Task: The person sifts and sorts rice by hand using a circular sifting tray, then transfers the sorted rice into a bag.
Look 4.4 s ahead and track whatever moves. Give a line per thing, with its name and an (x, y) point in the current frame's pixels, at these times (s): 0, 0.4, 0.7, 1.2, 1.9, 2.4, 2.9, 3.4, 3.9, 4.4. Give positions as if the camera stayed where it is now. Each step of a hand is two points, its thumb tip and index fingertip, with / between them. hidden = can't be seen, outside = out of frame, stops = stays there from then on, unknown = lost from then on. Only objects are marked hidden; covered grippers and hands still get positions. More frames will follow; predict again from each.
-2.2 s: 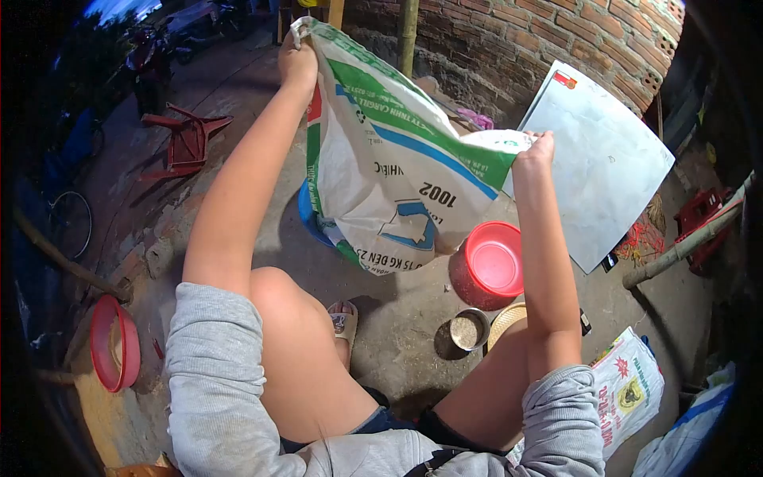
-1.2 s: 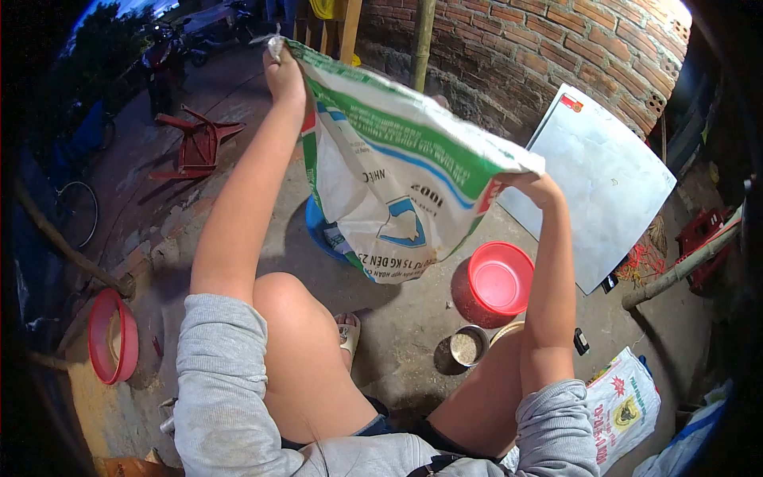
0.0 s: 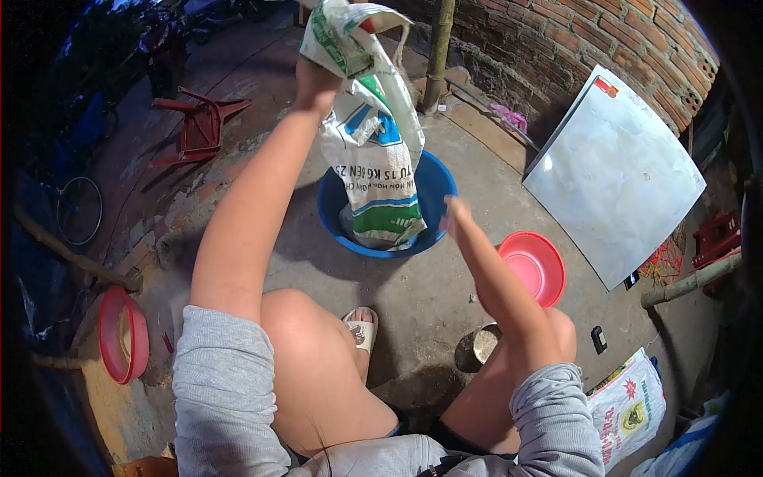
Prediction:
white and green woven sack: (370, 125) (372, 100) (379, 93) (425, 107) (467, 124) (414, 88) (427, 88) (451, 127) (427, 96) (451, 69)
blue plastic basin: (387, 205) (387, 207) (393, 211) (434, 234) (447, 246) stops
left hand: (352, 49)/(339, 31) outside outside outside (613, 26)/outside outside (264, 113)/(278, 140) (476, 181)/(490, 137) (414, 106)/(411, 63) (438, 156)/(462, 85)
right hand: (444, 198)/(443, 201) (432, 230)/(431, 232) (439, 236)/(437, 238) (489, 253)/(488, 254) (517, 214)/(499, 221) (518, 225)/(489, 244) (588, 166)/(567, 159) (535, 145)/(513, 149) (528, 194)/(536, 181) (414, 232)/(417, 178)

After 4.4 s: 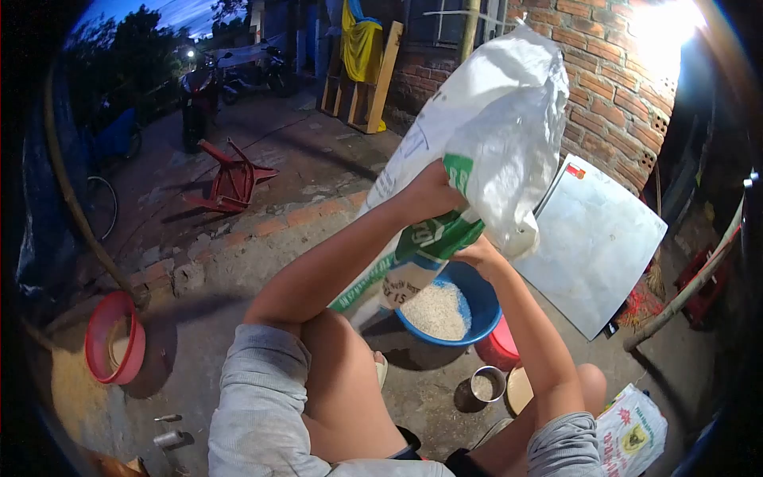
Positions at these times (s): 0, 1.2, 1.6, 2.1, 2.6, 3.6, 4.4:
white and green woven sack: (459, 167) (409, 95) (484, 123) (531, 234) stops
blue plastic basin: (447, 304) (444, 297) (443, 300) (448, 301) (455, 307) (530, 277) (543, 282)
pile of white rice: (434, 311) (434, 311) (443, 309) (443, 309) (443, 316) (542, 306) (555, 302)
left hand: (470, 196)/(478, 172) (362, 49)/(327, 36) (494, 154)/(475, 151) (458, 259)/(449, 243) (412, 284)/(409, 280) (537, 237)/(531, 235) (585, 251)/(575, 254)
right hand: (446, 251)/(443, 228) (495, 308)/(496, 303) (493, 312)/(504, 302) (487, 321)/(499, 316) (490, 344)/(494, 344) (545, 335)/(538, 330) (530, 336)/(523, 330)

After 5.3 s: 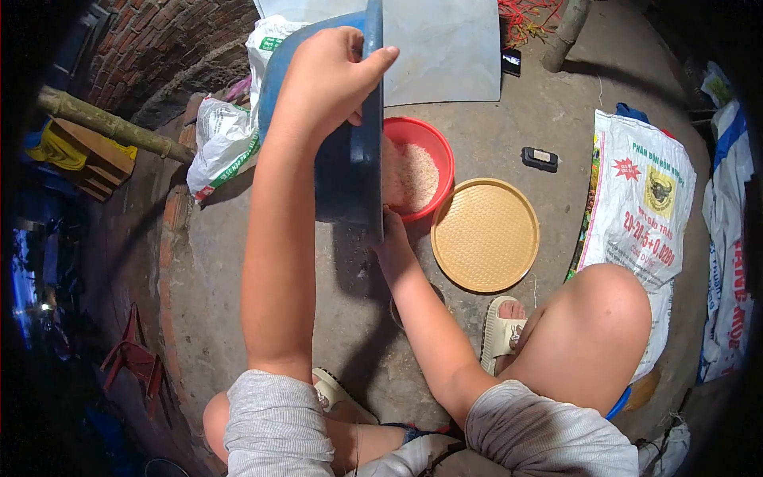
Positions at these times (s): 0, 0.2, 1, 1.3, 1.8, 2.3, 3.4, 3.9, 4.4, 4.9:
blue plastic basin: (334, 125) (339, 127) (360, 123) (346, 112) (225, 175) (241, 273) stops
red plastic basin: (411, 169) (411, 169) (411, 169) (411, 169) (411, 169) (393, 211) (404, 236) stops
pile of white rice: (408, 176) (406, 208) (406, 208) (406, 208) (406, 208) (379, 243) (368, 230) (380, 228) (379, 255) (369, 281)
left hand: (393, 51)/(360, 76) (419, 61)/(382, 82) (479, 102)/(427, 97) (451, 110)/(405, 100) (157, 257)/(157, 254) (247, 335)/(249, 335) (352, 213)/(357, 203) (376, 204)/(381, 201) (373, 230)/(381, 226) (371, 223)/(378, 223)
right hand: (382, 202)/(370, 198) (377, 202)/(364, 198) (352, 204)/(335, 196) (350, 197)/(331, 185) (339, 212)/(346, 189) (376, 262)/(383, 251) (415, 192)/(410, 185) (417, 196)/(411, 197) (410, 223)/(393, 220) (395, 217)/(392, 220)

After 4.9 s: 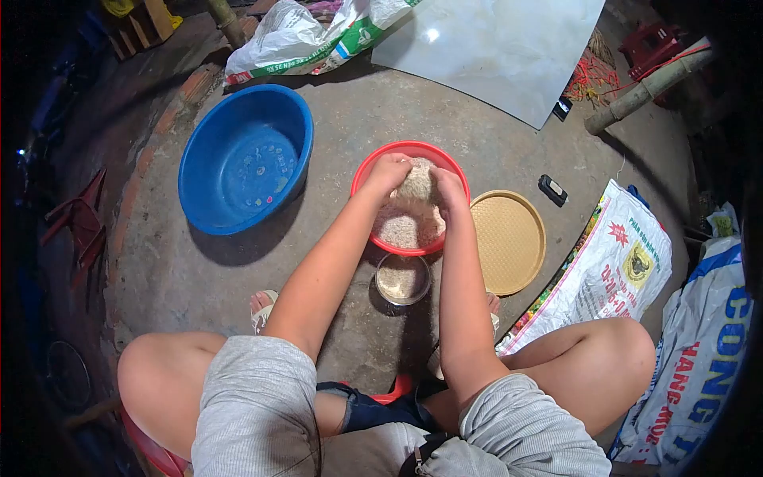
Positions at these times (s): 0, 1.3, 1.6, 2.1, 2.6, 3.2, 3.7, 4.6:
pile of white rice: (411, 197) (411, 182) (410, 183) (407, 201) (405, 224) (397, 248) (394, 257) (410, 228)
left hand: (411, 161)/(416, 165) (407, 223)/(406, 187) (408, 218)/(406, 186) (402, 231)/(402, 204) (396, 243)/(399, 231) (389, 183)/(400, 187) (377, 190)/(391, 194) (396, 198)/(409, 199)
right hand: (431, 168)/(424, 171) (420, 191)/(437, 180) (418, 194)/(435, 186) (415, 211)/(430, 200) (411, 241)/(425, 222) (403, 256)/(413, 240) (393, 256)/(404, 251) (402, 253)/(409, 254)

